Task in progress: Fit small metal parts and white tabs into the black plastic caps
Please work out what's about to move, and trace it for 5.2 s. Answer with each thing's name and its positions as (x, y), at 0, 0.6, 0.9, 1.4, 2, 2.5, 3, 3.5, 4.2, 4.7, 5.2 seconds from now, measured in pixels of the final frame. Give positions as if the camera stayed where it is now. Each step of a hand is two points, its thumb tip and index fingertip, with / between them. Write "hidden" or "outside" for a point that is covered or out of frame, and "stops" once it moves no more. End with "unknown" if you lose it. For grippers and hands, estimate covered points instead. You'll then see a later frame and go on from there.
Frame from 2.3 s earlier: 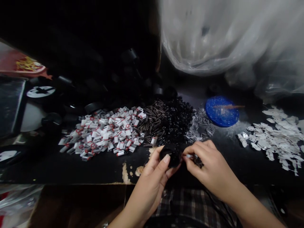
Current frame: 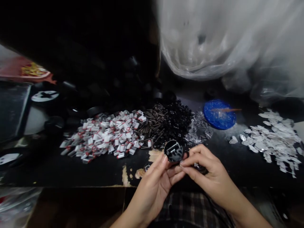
round black plastic cap: (174, 151) (171, 149) (175, 153) (176, 154) (171, 160) hidden hidden hidden hidden hidden hidden
round black plastic cap: hidden hidden hidden hidden hidden hidden (81, 107) (146, 163) (116, 146) (121, 154) (108, 149)
slim metal hand tool: (199, 167) (191, 177) (189, 171) (192, 172) (185, 181) (165, 169) (169, 164) (163, 163) (154, 154) (149, 148) (141, 135)
flat white tab: (183, 162) (177, 161) (178, 155) (180, 157) (173, 163) hidden hidden hidden hidden hidden hidden
small white and red insert: hidden hidden hidden hidden hidden hidden hidden hidden (139, 139) (140, 146) (142, 141)
left hand: (169, 154)/(176, 152) (165, 154)/(168, 147) (170, 158)/(173, 149) (174, 160)/(176, 151) (170, 161)/(169, 159) (79, 181)/(85, 170) (75, 114)/(69, 108) (144, 175)/(143, 149) (111, 147)/(116, 140) (116, 156)/(119, 147) (107, 150)/(111, 142)
right hand: (185, 166)/(181, 166) (185, 164)/(177, 165) (185, 161)/(179, 162) (188, 162)/(182, 163) (178, 170)/(174, 175) (157, 166)/(150, 169) (157, 162)/(151, 160) (150, 163)/(147, 163) (142, 139)/(144, 140) (142, 150)/(139, 149) (136, 133)/(134, 135)

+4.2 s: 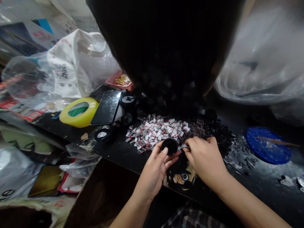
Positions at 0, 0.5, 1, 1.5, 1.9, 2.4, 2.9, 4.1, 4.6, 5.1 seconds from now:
round black plastic cap: (170, 147) (173, 155) (165, 148) (181, 145) (186, 150) (188, 159) (200, 159) (220, 164) (218, 167) (223, 180)
slim metal hand tool: (200, 164) (194, 157) (188, 144) (216, 153) (224, 158) (223, 164) (303, 162) (267, 170) (267, 181) (266, 195)
small white and red insert: (184, 146) (186, 152) (189, 149) (193, 145) (200, 150) (204, 156) hidden (239, 162) (236, 168) (236, 179)
small metal spring: hidden hidden (181, 139) (201, 146) (206, 150) (210, 157) hidden hidden (244, 169) (243, 182)
left hand: (168, 147)/(169, 142) (172, 155)/(171, 148) (166, 148)/(167, 143) (181, 146)/(182, 142) (186, 151)/(189, 147) (191, 157)/(186, 152) (201, 157)/(196, 150) (220, 163)/(223, 162) (216, 167)/(217, 161) (219, 175)/(222, 172)
right hand: (187, 147)/(187, 148) (187, 157)/(185, 155) (184, 141)/(181, 141) (203, 148)/(201, 149) (207, 151)/(203, 149) (208, 159)/(210, 160) (289, 153)/(292, 156) (246, 161)/(246, 166) (242, 170)/(242, 172) (240, 184)/(239, 181)

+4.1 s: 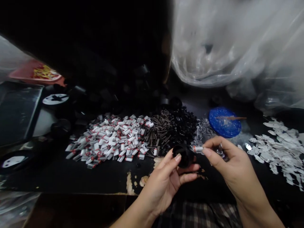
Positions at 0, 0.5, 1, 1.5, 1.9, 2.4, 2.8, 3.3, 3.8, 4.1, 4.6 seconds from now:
round black plastic cap: (183, 156) (181, 159) (186, 171) (185, 185) (168, 163) (172, 160) (172, 163) (177, 169) (176, 171) (177, 173) (176, 174)
slim metal hand tool: (220, 151) (221, 163) (220, 177) (213, 179) (194, 158) (203, 166) (207, 171) (207, 176) (208, 177) (209, 176) (205, 189)
small white and red insert: (198, 149) (195, 158) (196, 169) hidden hidden hidden hidden hidden hidden hidden hidden
small metal spring: hidden (202, 156) (202, 169) (197, 187) hidden hidden hidden hidden hidden hidden hidden
small black plug: hidden hidden hidden hidden hidden (184, 159) (189, 164) (186, 168) (186, 172) (186, 175) (184, 175)
left hand: (183, 154)/(185, 152) (179, 160)/(181, 153) (182, 167)/(186, 162) (182, 182)/(186, 176) (166, 161)/(170, 156) (170, 158)/(174, 153) (169, 161)/(172, 153) (173, 165)/(177, 157) (174, 166)/(177, 158) (174, 167)/(178, 161) (174, 167)/(178, 161)
right hand: (203, 148)/(205, 151) (201, 158)/(201, 159) (200, 172)/(198, 170) (197, 187)/(195, 188) (190, 154)/(187, 154) (188, 162)/(185, 160) (190, 167)/(187, 163) (191, 169)/(188, 170) (191, 173)/(188, 172) (191, 174)/(192, 178) (191, 178)/(187, 179)

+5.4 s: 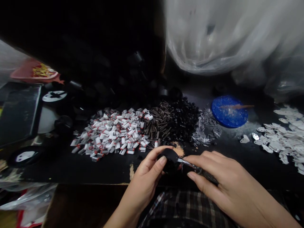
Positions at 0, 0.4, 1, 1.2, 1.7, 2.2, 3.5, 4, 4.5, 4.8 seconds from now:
round black plastic cap: (169, 160) (171, 176) (177, 158) (178, 154) (184, 152) (187, 156) (187, 156) (188, 153) (190, 155) (179, 150)
slim metal hand tool: (197, 170) (195, 183) (201, 149) (205, 157) (205, 162) (199, 166) (199, 169) (259, 144) (217, 157) (210, 160)
small silver pin: hidden hidden (194, 145) (195, 152) (189, 155) hidden (187, 153) (186, 153) (188, 153) (177, 148)
flat white tab: hidden hidden hidden hidden hidden hidden hidden hidden (203, 158) (192, 159)
left hand: (167, 154)/(171, 148) (166, 173)/(175, 163) (173, 154)/(177, 148) (174, 153)/(178, 146) (181, 158)/(181, 146) (187, 165)/(188, 153) (189, 165)/(190, 159) (183, 160)/(183, 149) (182, 160)/(186, 148) (173, 155)/(180, 150)
right hand: (190, 172)/(184, 166) (192, 190)/(188, 195) (199, 145)/(199, 148) (197, 153)/(196, 155) (196, 156)/(192, 159) (194, 158)/(192, 166) (196, 160)/(194, 169) (243, 140)/(239, 137) (206, 152)/(207, 158) (195, 157)/(193, 155)

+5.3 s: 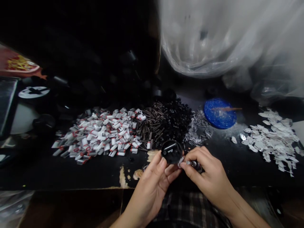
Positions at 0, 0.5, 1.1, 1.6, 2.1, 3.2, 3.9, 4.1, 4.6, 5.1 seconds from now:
round black plastic cap: (171, 152) (175, 152) (178, 154) (173, 161) hidden hidden hidden hidden hidden hidden
round black plastic cap: hidden hidden hidden hidden hidden (130, 162) (121, 156) (126, 161) (116, 166) (135, 144)
slim metal hand tool: (195, 165) (188, 168) (191, 171) (187, 182) (167, 169) (161, 159) (157, 159) (156, 159) (164, 151) (172, 143)
small white and red insert: (149, 146) (149, 146) (149, 146) (149, 146) (149, 146) (149, 146) (144, 151) (146, 155) (149, 148) (151, 141)
left hand: (165, 158)/(172, 151) (172, 158)/(173, 149) (177, 163)/(177, 154) (172, 161)/(169, 160) (73, 187)/(78, 174) (126, 163)/(131, 150) (116, 158)/(118, 149) (124, 161)/(128, 151) (115, 165)/(120, 157) (135, 141)/(138, 134)
right hand: (184, 162)/(186, 165) (185, 164)/(181, 166) (184, 164)/(180, 164) (178, 171)/(174, 175) (155, 168)/(150, 173) (146, 160)/(144, 155) (148, 151)/(147, 154) (146, 156)/(141, 159) (140, 144)/(142, 146) (162, 141)/(158, 143)

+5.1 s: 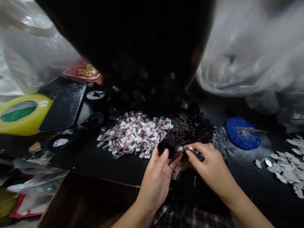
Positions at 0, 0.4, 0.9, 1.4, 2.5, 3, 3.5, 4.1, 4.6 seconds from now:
round black plastic cap: (167, 149) (170, 148) (176, 153) (179, 170) hidden (206, 161) (209, 168) (191, 170) (192, 165)
slim metal hand tool: (199, 155) (200, 153) (210, 155) (213, 164) (269, 147) (247, 162) (244, 178) (213, 164) (221, 173)
small white and red insert: (180, 149) (183, 148) (190, 153) (195, 160) hidden (224, 158) (221, 167) hidden hidden
small metal spring: (187, 148) (188, 146) (193, 152) (200, 159) hidden hidden (226, 169) hidden hidden
left hand: (168, 147)/(170, 140) (170, 147)/(172, 142) (177, 152)/(178, 147) (178, 169)/(173, 158) unknown
right hand: (189, 151)/(185, 152) (192, 149)/(190, 151) (196, 151)/(193, 151) (198, 163)/(200, 163) (256, 140)/(257, 141) (231, 157)/(230, 160) (225, 171)/(225, 172) (209, 162)/(206, 163) (207, 168)/(206, 166)

